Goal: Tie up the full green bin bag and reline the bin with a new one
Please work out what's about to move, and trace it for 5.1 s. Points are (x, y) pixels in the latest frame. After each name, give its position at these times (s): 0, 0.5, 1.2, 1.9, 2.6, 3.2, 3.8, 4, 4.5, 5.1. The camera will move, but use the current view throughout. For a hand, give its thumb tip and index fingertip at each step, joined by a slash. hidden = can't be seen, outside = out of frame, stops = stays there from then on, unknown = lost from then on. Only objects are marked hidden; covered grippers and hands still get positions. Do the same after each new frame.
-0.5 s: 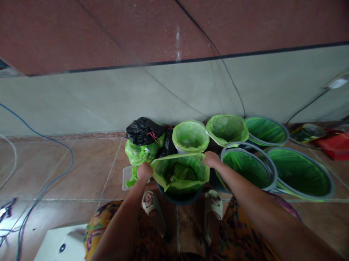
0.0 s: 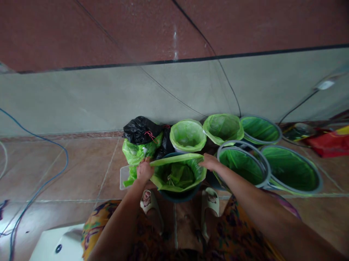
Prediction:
right hand: (200, 165)/(201, 162) (208, 162)/(204, 159) (204, 175)/(199, 165) (201, 180)/(199, 174) (199, 168)/(195, 160) (202, 162)/(200, 156) (198, 159)/(194, 155) (196, 157)/(193, 154) (182, 164)/(179, 156) (180, 166)/(179, 169)

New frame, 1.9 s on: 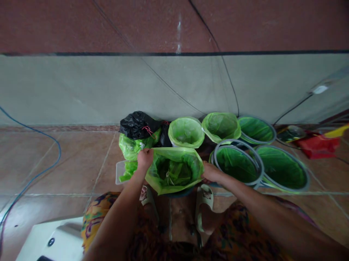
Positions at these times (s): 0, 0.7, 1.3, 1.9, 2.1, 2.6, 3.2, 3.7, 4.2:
left hand: (152, 150)/(154, 156) (149, 155)/(149, 147) (152, 156)/(155, 158) (158, 146)/(160, 145) (159, 146)/(161, 144) (175, 148)/(177, 147) (161, 142)/(161, 140) (174, 150)/(174, 147) (175, 151)/(178, 140)
right hand: (198, 177)/(197, 171) (197, 164)/(193, 157) (200, 159)/(198, 153) (196, 156)/(193, 152) (194, 153)/(192, 150) (180, 160)/(178, 153) (178, 163)/(177, 166) (196, 163)/(192, 157) (188, 157)/(192, 163)

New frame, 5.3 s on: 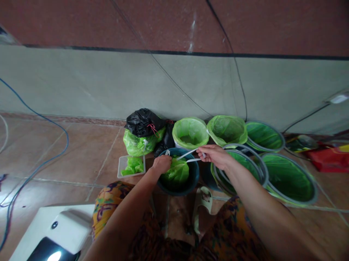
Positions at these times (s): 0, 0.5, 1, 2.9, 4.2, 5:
left hand: (170, 162)/(171, 164) (187, 166)/(186, 165) (175, 167)/(175, 170) (169, 145)/(168, 140) (182, 161)/(182, 164) (181, 154)/(177, 161)
right hand: (196, 148)/(197, 152) (195, 144)/(194, 148) (202, 142)/(203, 146) (178, 145)/(180, 152) (179, 162)/(181, 169) (184, 149)/(184, 144)

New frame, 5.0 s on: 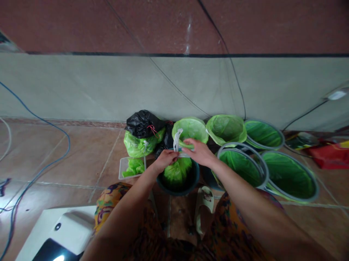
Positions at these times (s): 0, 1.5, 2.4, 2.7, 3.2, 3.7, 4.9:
left hand: (181, 153)/(177, 161) (178, 159)/(180, 159) (177, 151)/(183, 152) (178, 153)/(185, 154) (176, 156)/(183, 153) (174, 158)/(176, 158) (183, 159)/(181, 158)
right hand: (183, 149)/(183, 144) (189, 166)/(188, 165) (179, 156)/(178, 157) (183, 152)/(181, 155) (182, 145)/(183, 149) (182, 148)/(192, 157) (181, 145)/(182, 153)

